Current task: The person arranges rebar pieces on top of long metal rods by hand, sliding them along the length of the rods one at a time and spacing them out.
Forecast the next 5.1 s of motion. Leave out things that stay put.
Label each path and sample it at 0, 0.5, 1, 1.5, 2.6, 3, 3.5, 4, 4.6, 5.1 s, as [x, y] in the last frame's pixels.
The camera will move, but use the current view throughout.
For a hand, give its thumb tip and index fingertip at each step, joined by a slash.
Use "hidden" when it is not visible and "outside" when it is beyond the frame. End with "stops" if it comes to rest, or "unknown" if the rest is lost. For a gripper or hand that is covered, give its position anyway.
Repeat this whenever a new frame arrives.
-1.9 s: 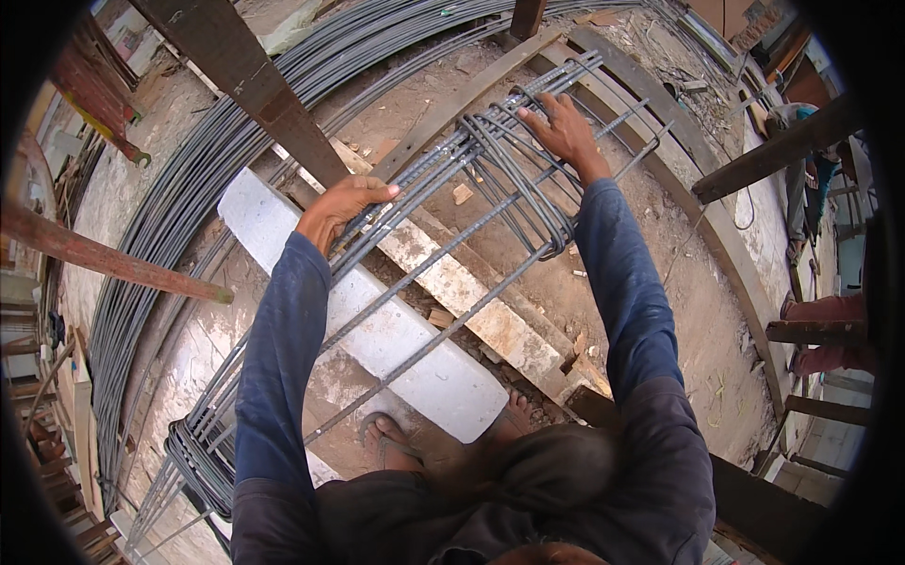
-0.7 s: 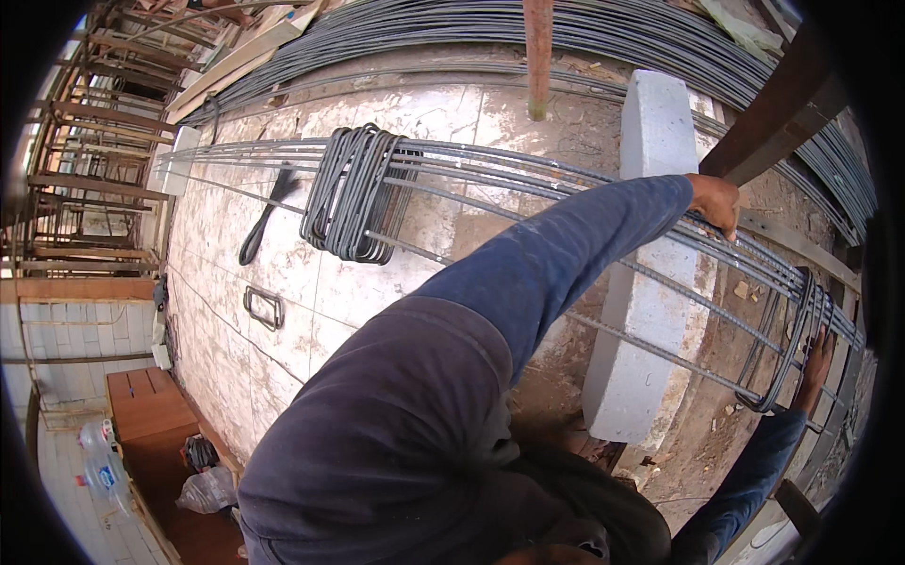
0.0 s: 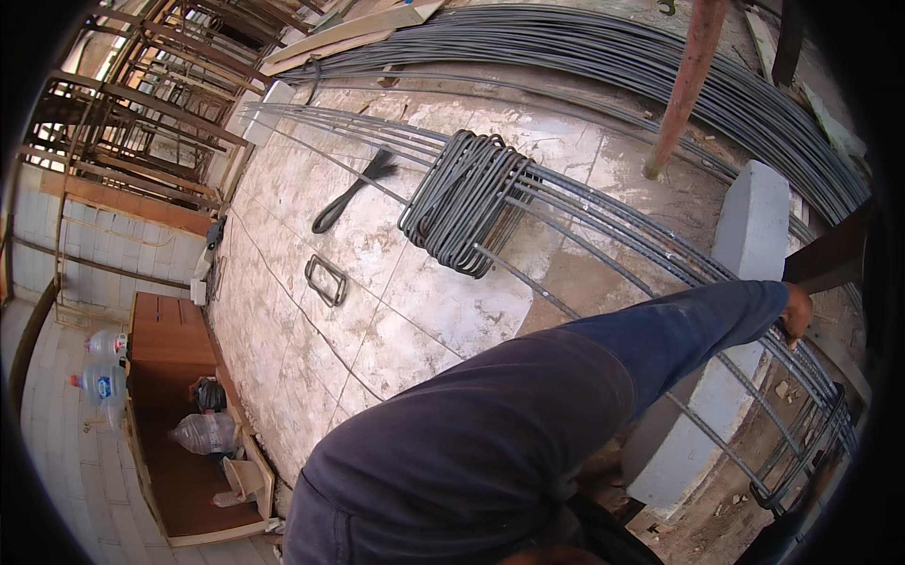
bunch of long steel rods: [679, 268] [771, 335] [773, 344] [775, 345] [762, 360] [765, 354] [767, 353] [764, 349] [754, 343] [761, 348]

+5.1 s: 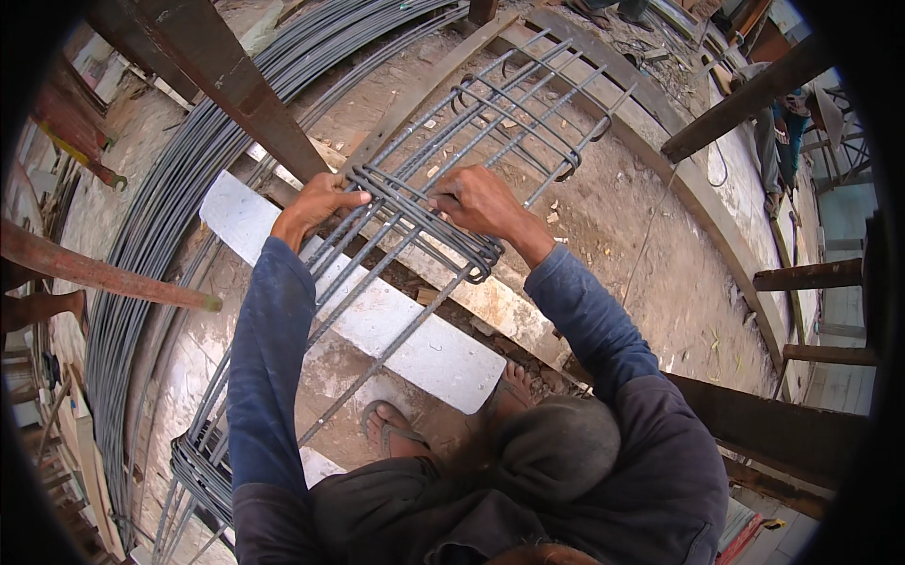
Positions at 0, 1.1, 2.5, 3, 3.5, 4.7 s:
rectangular rebar stirrup: [512, 133] [462, 167] [459, 179] stops
rectangular rebar stirrup: hidden hidden [398, 267] [403, 212] [408, 225] [422, 240]
rectangular rebar stirrup: [424, 219] [422, 222] hidden [378, 269] [378, 268] [361, 256]
bunch of long steel rods: [342, 257] [321, 272] [317, 301] [317, 301] [306, 296] [334, 325]
left hand: [365, 200]/[354, 198] [363, 215]/[356, 205] [341, 221]/[334, 193] [323, 229]/[312, 202] [269, 288]/[258, 302] [371, 388]/[381, 438]
right hand: [439, 200]/[441, 194] [478, 178]/[483, 173] [395, 264]/[395, 246] [419, 221]/[416, 218] [403, 224]/[422, 221] [413, 306]/[412, 285]

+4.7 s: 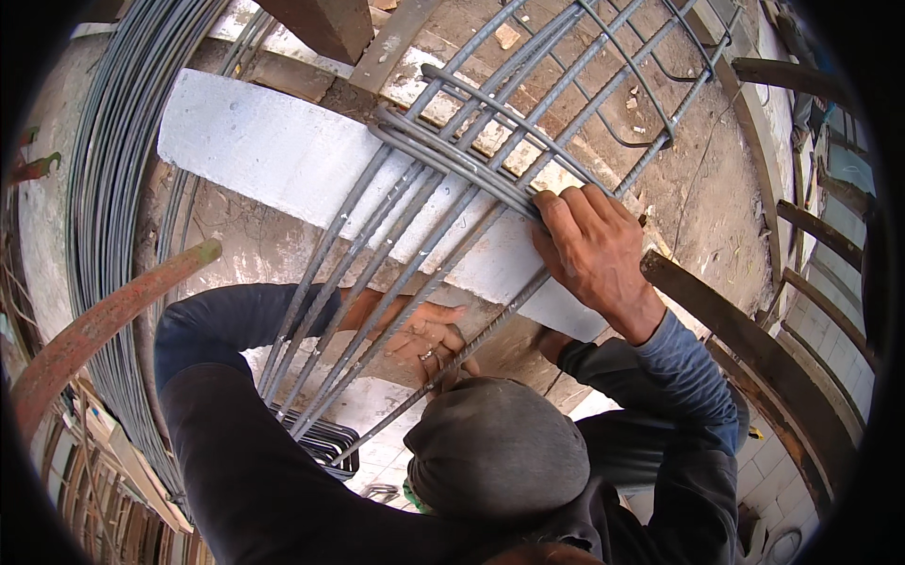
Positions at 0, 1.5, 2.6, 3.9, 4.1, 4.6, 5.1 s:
white concrete block: [382, 186] [382, 186] [398, 192] [410, 178] [410, 177] [336, 195] [348, 175]
rectangular rebar stirrup: [464, 162] [441, 268] [393, 312] stops
bunch of long steel rods: [382, 233] [385, 236] [398, 245] [388, 270] [394, 269] [391, 286] [388, 299]
left hand: [468, 323]/[475, 368] [462, 348]/[495, 378] [459, 325]/[492, 362] [453, 336]/[485, 376] [440, 341]/[482, 378] [436, 334]/[483, 375] [420, 328]/[468, 356]
right hand: [541, 231]/[549, 209] [549, 337]/[563, 315] [559, 320]/[600, 245] [561, 296]/[609, 233] [558, 301]/[613, 239] [444, 276]/[532, 183] [263, 178]/[246, 77]

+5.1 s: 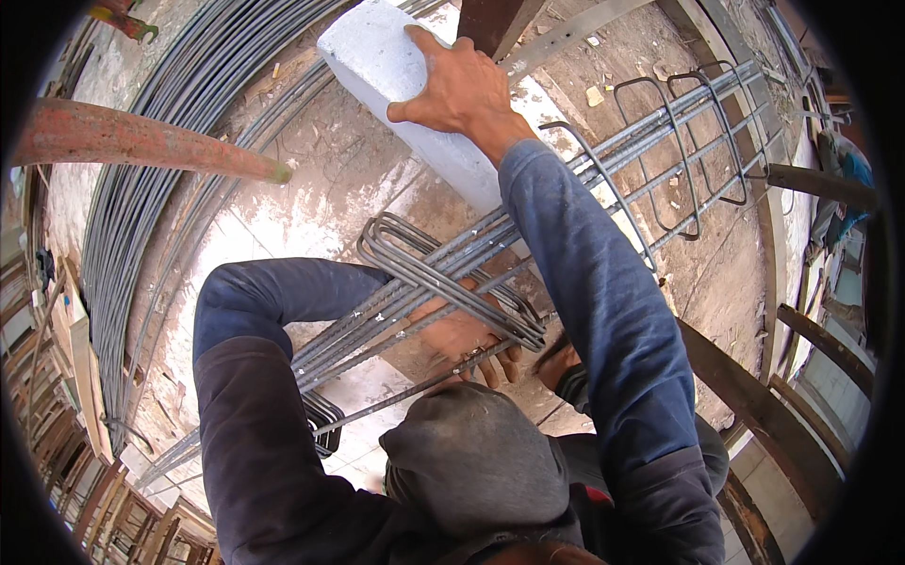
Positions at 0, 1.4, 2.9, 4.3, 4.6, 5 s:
white concrete block: [460, 148] [441, 90] [535, 197] stops
rectangular rebar stirrup: [684, 148] [684, 148] [684, 148] [684, 148] [684, 148] [725, 139]
rectangular rebar stirrup: [601, 191] [601, 191] [601, 191] [597, 173] [593, 184] [593, 184]
rectangular rebar stirrup: [455, 277] hidden [463, 276] [513, 255] stops
rectangular rebar stirrup: hidden hidden [447, 283] [475, 305] [471, 297] [471, 295]
bunch of long steel rods: [452, 266] [348, 244] [450, 156] stops
left hand: [491, 286]/[517, 331] [307, 239]/[300, 235] [434, 209]/[408, 165] [465, 198]/[468, 166] [452, 197]/[460, 165] [452, 196]/[462, 163]
right hand: [395, 114]/[418, 32] [405, 54]/[375, 50] [501, 348]/[499, 321] [593, 251]/[609, 215] [657, 153]/[667, 132] [719, 104]/[719, 96]

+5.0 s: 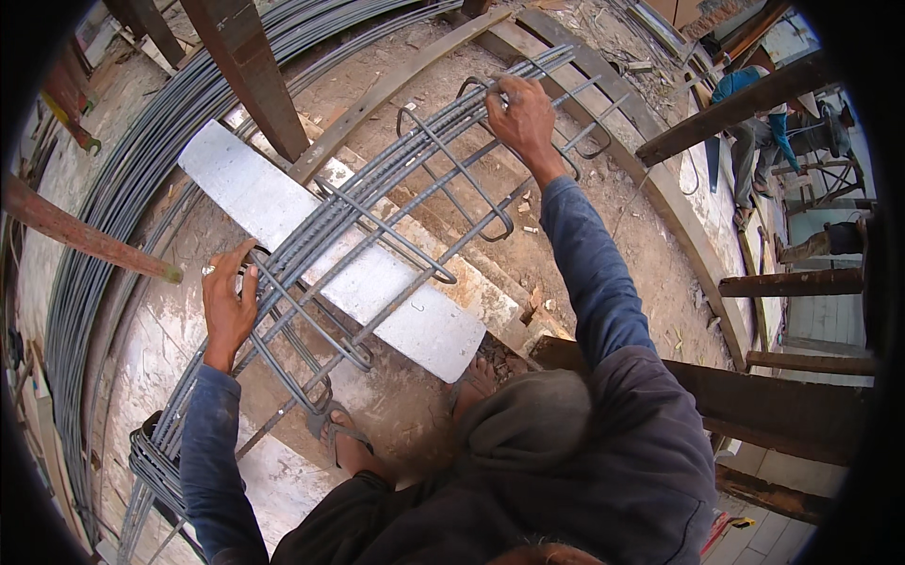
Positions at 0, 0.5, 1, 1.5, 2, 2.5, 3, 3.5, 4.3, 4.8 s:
rectangular rebar stirrup: [573, 107] [558, 107] [513, 138] stops
rectangular rebar stirrup: [520, 130] [514, 130] [443, 182] stops
rectangular rebar stirrup: [385, 232] [385, 232] [385, 232] [385, 232] [299, 288] [307, 304] stops
rectangular rebar stirrup: [311, 314] [307, 314] [286, 339] [277, 335] [279, 333] [256, 364] [252, 379] [255, 376] [267, 361] [265, 368]
rectangular rebar stirrup: [286, 350] [286, 358] [277, 352] [270, 342] [277, 339] [255, 369] [251, 384] [254, 379] [264, 370] [263, 374]
left hand: [250, 268]/[252, 242] [247, 272]/[247, 245] [249, 267]/[243, 238] [239, 293]/[212, 258] [246, 306]/[219, 257] [222, 335]/[194, 287] [215, 347]/[191, 308] [213, 347]/[187, 314] [308, 423]/[322, 427] [296, 427]/[307, 426]
right hand: [490, 99]/[491, 92] [534, 75]/[538, 76] [389, 142]/[382, 130] [360, 301]/[340, 283] [297, 373]/[269, 343] [264, 379]/[250, 349] [257, 391]/[233, 363] [258, 385]/[250, 358] [272, 392]/[284, 382] [265, 394]/[276, 387]

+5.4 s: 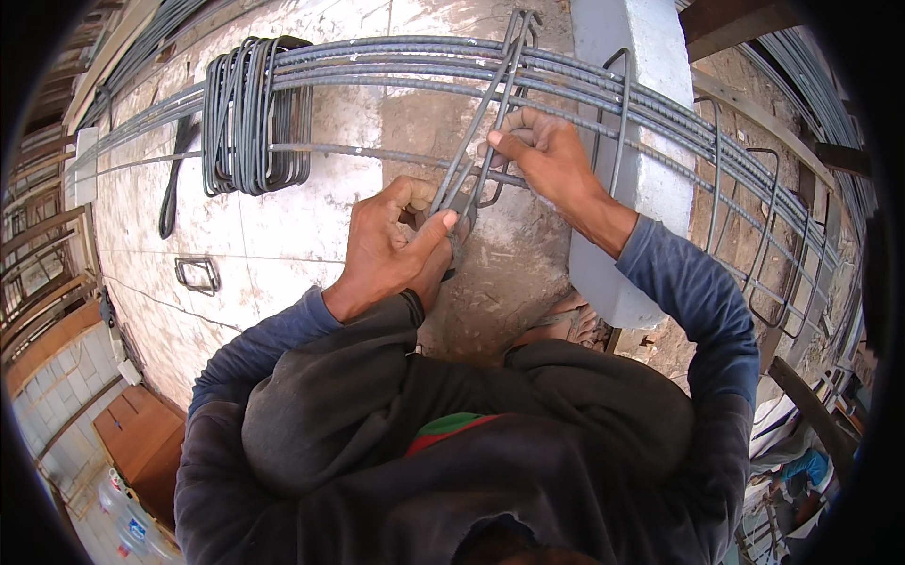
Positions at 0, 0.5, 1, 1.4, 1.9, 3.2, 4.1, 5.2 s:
rectangular rebar stirrup: [506, 113] [480, 107] [478, 113] [485, 114] [501, 108] [413, 103] stops
rectangular rebar stirrup: [475, 120] [451, 110] [404, 102] [397, 98] [406, 92] [369, 101] stops
bunch of long steel rods: [573, 85] [573, 85] [573, 85] [573, 85] [573, 85] [573, 85] [573, 85] [532, 103]
left hand: [451, 216]/[439, 206] [426, 217]/[416, 206] [400, 190]/[388, 182] [382, 181]/[367, 176] [374, 185]/[349, 170] [217, 164]/[213, 146] [199, 170]/[207, 163] [205, 70]/[202, 69]
right hand: [489, 138]/[494, 143] [472, 135]/[483, 140] [475, 147]/[480, 154] [474, 144]/[480, 150] [473, 154]/[494, 150] [640, 226]/[650, 234] [317, 174]/[330, 151] [277, 147]/[312, 159]

